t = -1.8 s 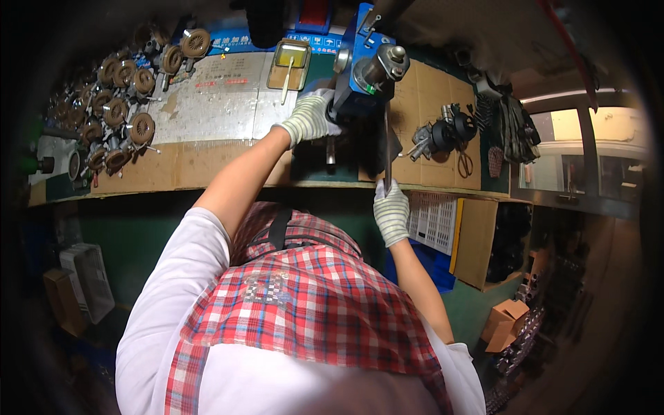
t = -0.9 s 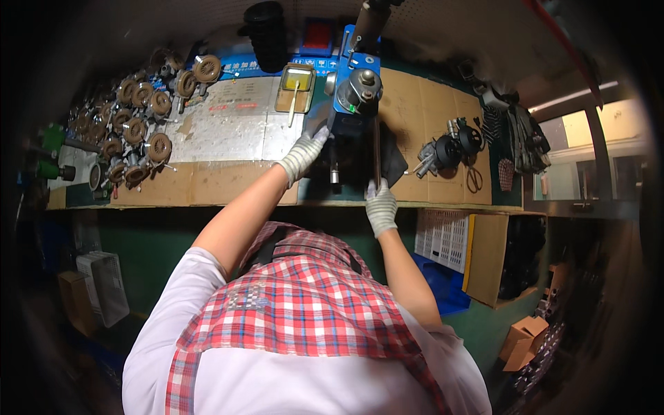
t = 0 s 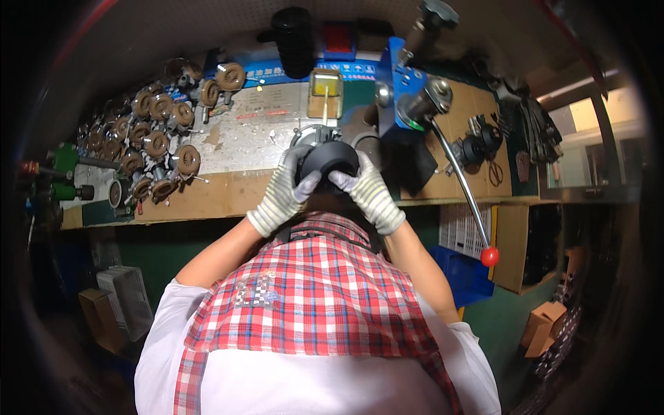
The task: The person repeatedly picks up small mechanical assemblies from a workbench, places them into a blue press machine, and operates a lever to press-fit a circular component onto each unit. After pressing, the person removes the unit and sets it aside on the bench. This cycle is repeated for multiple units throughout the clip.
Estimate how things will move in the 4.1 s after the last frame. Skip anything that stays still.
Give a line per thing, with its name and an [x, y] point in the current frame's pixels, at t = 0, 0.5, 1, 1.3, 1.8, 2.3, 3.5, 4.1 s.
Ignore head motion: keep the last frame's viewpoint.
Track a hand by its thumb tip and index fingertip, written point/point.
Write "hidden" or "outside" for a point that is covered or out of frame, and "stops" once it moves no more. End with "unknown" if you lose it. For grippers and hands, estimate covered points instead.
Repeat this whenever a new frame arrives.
metal blower assembly with brown disc: [324, 156] [252, 141] [318, 161] [447, 204] [486, 167] hidden hidden hidden
metal blower assembly with brown disc: [185, 162] [185, 162] [185, 162] [185, 162] [185, 162] [201, 146] [273, 145] [268, 141]
small white oil brush: [326, 106] [326, 106] [326, 106] [326, 106] [326, 106] [326, 106] [278, 105] [289, 123]
left hand: [318, 174]/[308, 153] [275, 154]/[281, 145] [311, 160]/[325, 172] [322, 186]/[327, 189] [248, 193]/[240, 191] [212, 153]/[205, 146] [289, 157]/[293, 156] [280, 156]/[278, 157]
right hand: [329, 175]/[341, 153] [303, 184]/[298, 161] [346, 205]/[349, 173] [453, 200]/[448, 206] [490, 178]/[495, 178] [385, 228]/[383, 226] [321, 122]/[311, 109] [309, 124]/[303, 124]

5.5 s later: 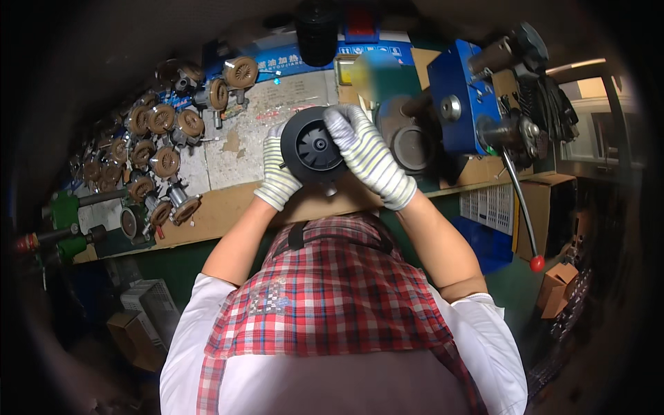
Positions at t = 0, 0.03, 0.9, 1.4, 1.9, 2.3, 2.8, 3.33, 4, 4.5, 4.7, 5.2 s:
press lever with red knob: [522, 202] [522, 202] [522, 202] [522, 202] [522, 202] [478, 183] [474, 178] [450, 160] [522, 202] stops
metal blower assembly with brown disc: [326, 181] [330, 184] [418, 164] [418, 163] [425, 158] [425, 159] [424, 159] [429, 164] [412, 171] [382, 165] [363, 175] [327, 176]
black plastic impeller: [316, 144] [322, 147] [412, 144] [407, 143] hidden hidden hidden [413, 139] [407, 143] [387, 187] [370, 206] [346, 207]
left hand: [325, 154]/[312, 130] [329, 157]/[319, 133] [414, 138]/[417, 132] [407, 160]/[397, 119] [429, 146]/[417, 113] [428, 141]/[420, 112] [427, 148]/[418, 110] [418, 153]/[397, 120] [401, 137]/[385, 138] [365, 187]/[360, 173] [331, 171]/[334, 165] [346, 180]/[344, 150]
right hand: [333, 109]/[336, 105] [332, 120]/[338, 113] [423, 132]/[426, 119] [412, 139]/[427, 120] [508, 154]/[486, 148] [472, 202]/[477, 195] [467, 192]/[469, 192] [442, 167]/[446, 163] [517, 213]/[484, 200] [386, 203]/[394, 163] [383, 207]/[385, 175] [358, 207]/[342, 197]

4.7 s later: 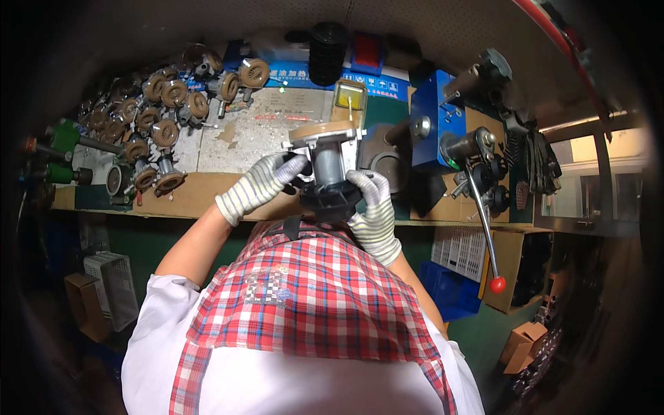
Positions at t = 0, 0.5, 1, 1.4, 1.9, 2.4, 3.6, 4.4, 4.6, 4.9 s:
metal blower assembly with brown disc: [327, 158] [300, 151] [316, 157] [314, 159] [309, 152] [290, 160] [285, 177] [286, 180] [287, 180] [285, 158]
black plastic impeller: [332, 199] [309, 193] [327, 193] [328, 197] [308, 191] [296, 197] hidden hidden hidden hidden
left hand: [303, 157]/[308, 159] [313, 165]/[320, 146] [323, 169]/[331, 145] [324, 176]/[331, 146] [316, 173]/[305, 160] [294, 174]/[303, 148] [269, 162]/[285, 163] [272, 147]/[275, 161] [272, 147]/[275, 160] [262, 134]/[272, 134]
right hand: [344, 205]/[350, 173] [320, 197]/[307, 180] [334, 205]/[375, 162] [385, 187]/[405, 170] [355, 159]/[348, 159] [323, 145]/[327, 143] [322, 146]/[317, 155] [305, 148]/[303, 170] [306, 149]/[305, 170] [305, 134]/[300, 145]

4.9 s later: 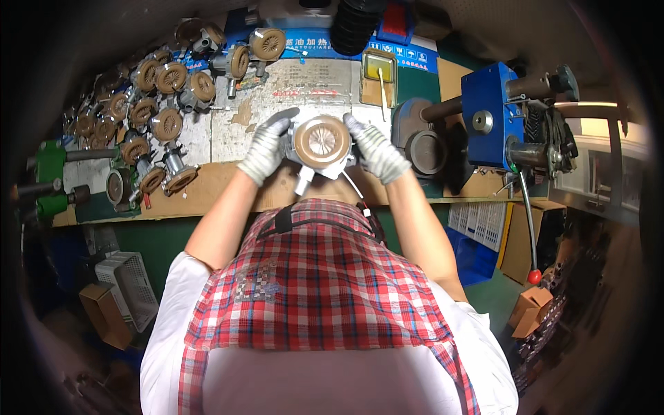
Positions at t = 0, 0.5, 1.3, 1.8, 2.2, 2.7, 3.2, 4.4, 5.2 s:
metal blower assembly with brown disc: [322, 144] [307, 132] [296, 135] [285, 134] [279, 133] [274, 132] [267, 133] [314, 167] [322, 148]
black plastic impeller: hidden [319, 180] [317, 177] [309, 181] [305, 181] [301, 179] [290, 185] hidden hidden
left hand: [293, 117]/[302, 116] [306, 166]/[313, 132] [292, 152]/[304, 124] [277, 160]/[314, 113] [273, 155]/[308, 111] [262, 160]/[305, 112] [258, 141]/[301, 111] [289, 138]/[286, 138] [294, 118]/[302, 117]
right hand: [347, 117]/[337, 128] [354, 115]/[326, 108] [333, 186]/[360, 132] [369, 158]/[370, 140] [376, 178]/[359, 172] [359, 180]/[343, 160] [359, 177]/[346, 154] [324, 123]/[329, 145] [343, 111]/[338, 127]

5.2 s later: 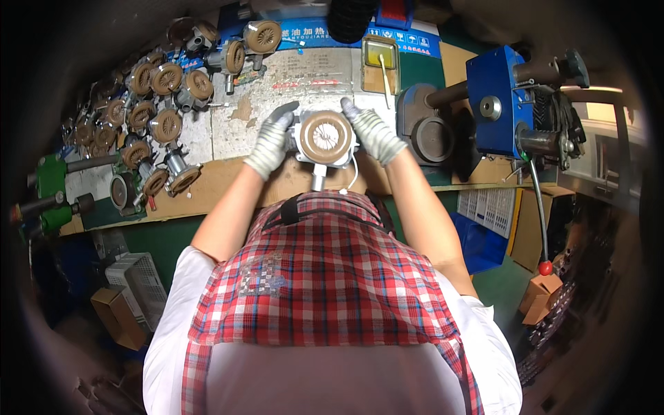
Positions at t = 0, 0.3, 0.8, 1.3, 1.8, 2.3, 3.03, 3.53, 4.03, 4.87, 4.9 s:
metal blower assembly with brown disc: [325, 139] [322, 103] [291, 105] [302, 108] [352, 125] [428, 159] [448, 173] [438, 168] [433, 168] [441, 168] [442, 168]
black plastic impeller: hidden [325, 142] [322, 151] [330, 154] [366, 172] [424, 202] [437, 216] [428, 214] [424, 214] [433, 215] [432, 214]
left hand: [293, 110]/[302, 108] [318, 150]/[318, 111] [296, 128]/[299, 97] [305, 132]/[309, 102] [348, 145]/[353, 116] [417, 180]/[412, 154] [433, 193]/[428, 165] [424, 193]/[416, 164] [417, 196]/[411, 161] [425, 194]/[418, 160] [425, 194]/[419, 160]
right hand: [343, 99]/[340, 116] [364, 78]/[341, 81] [342, 170]/[367, 110] [325, 187]/[361, 113] [362, 200]/[399, 137] [417, 233]/[455, 174] [456, 235]/[477, 188] [465, 217]/[478, 184] [451, 238]/[472, 186] [460, 229]/[474, 183] [462, 224]/[472, 182]

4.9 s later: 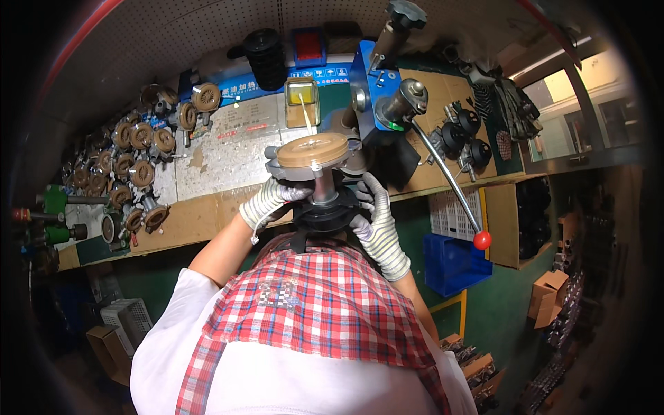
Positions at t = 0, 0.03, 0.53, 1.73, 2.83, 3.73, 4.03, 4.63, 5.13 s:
metal blower assembly with brown disc: [315, 166] [315, 166] [312, 164] [272, 182] [272, 182] [272, 182] [272, 182] [272, 182] [274, 191]
black cloth: [399, 164] [399, 164] [399, 164] [413, 169] [316, 229] [276, 196] [275, 197] [277, 192] [396, 202]
left hand: [307, 192]/[309, 168] [308, 192]/[309, 168] [304, 194]/[305, 163] [254, 234]/[243, 226] [308, 256]/[299, 235] [266, 158]/[263, 162] [263, 162]/[265, 169] [262, 173]/[254, 161] [273, 226]/[266, 193]
right hand: [350, 218]/[369, 176] [354, 213]/[370, 176] [366, 201]/[374, 175] [430, 177]/[430, 170] [322, 221]/[326, 203] [299, 159]/[298, 178] [296, 166]/[297, 182] [304, 166]/[307, 171] [419, 185]/[419, 195]

